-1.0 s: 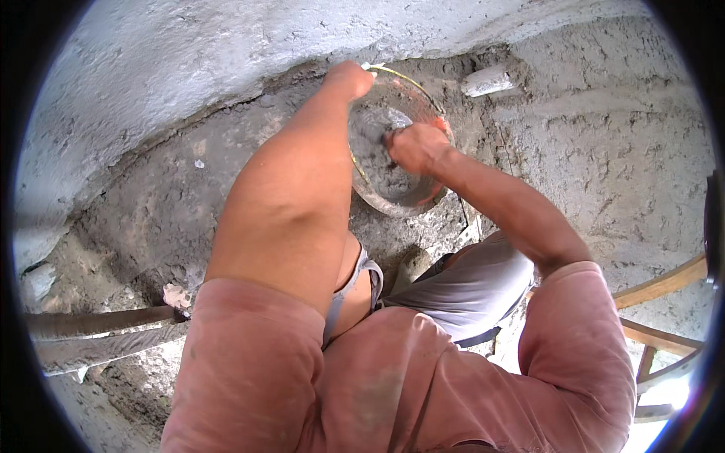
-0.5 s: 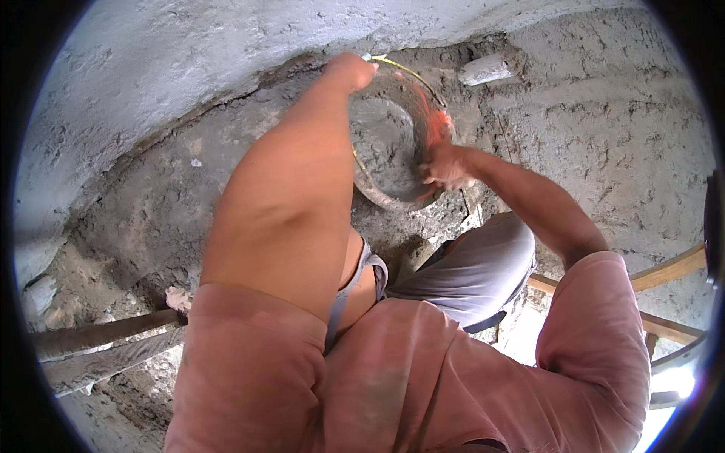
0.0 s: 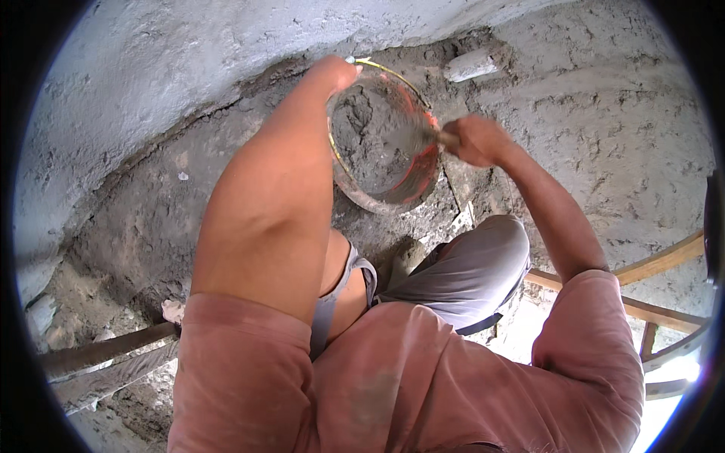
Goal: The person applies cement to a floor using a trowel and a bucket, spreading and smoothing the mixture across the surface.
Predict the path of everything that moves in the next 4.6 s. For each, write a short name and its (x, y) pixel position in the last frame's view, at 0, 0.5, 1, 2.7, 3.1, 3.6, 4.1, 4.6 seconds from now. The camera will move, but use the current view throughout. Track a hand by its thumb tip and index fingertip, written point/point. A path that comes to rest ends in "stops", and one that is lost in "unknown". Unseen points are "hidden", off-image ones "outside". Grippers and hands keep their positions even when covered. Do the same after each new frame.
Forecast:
metal trowel with wooden handle: (419, 137) (405, 105) (358, 128) (450, 128) (449, 137) (452, 185) (460, 213) (491, 260)
left hand: (360, 69)/(339, 77) (363, 71)/(341, 77) (364, 72)/(341, 76) (351, 71)/(332, 83) (347, 66)/(326, 73) (333, 67)/(312, 79) (323, 52)/(306, 75) (320, 47)/(293, 59)
right hand: (435, 144)/(437, 145) (427, 128)/(428, 122) (392, 129)/(394, 127) (484, 150)/(483, 144) (476, 177)/(475, 157) (462, 211)/(458, 209) (469, 240)/(463, 237) (486, 267)/(482, 272)

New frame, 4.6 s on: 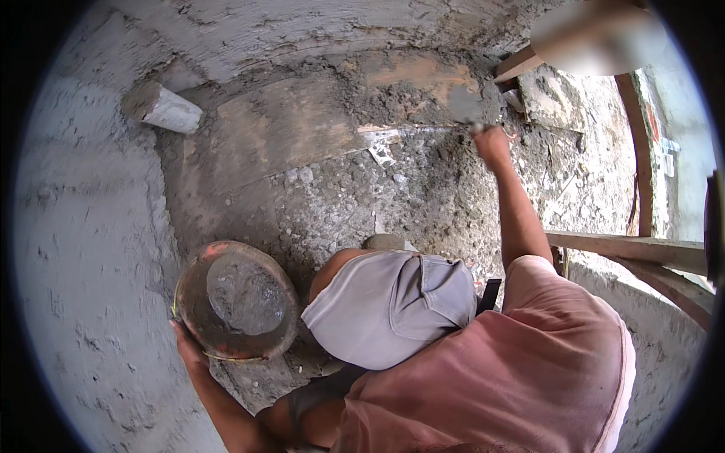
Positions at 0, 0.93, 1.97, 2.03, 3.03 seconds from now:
orange cement bucket with yellow handle: (238, 301) (217, 331) stops
metal trowel with wooden handle: (468, 112) (234, 178) (125, 101) (118, 73) (133, 105)
left hand: (170, 322)/(182, 316) (344, 438)/(350, 432) outside/(315, 436) outside/(318, 443) outside/(260, 452)
right hand: (473, 128)/(479, 132) (251, 151)/(253, 136) (163, 114)/(172, 90) (150, 117)/(162, 90) (160, 125)/(167, 105)

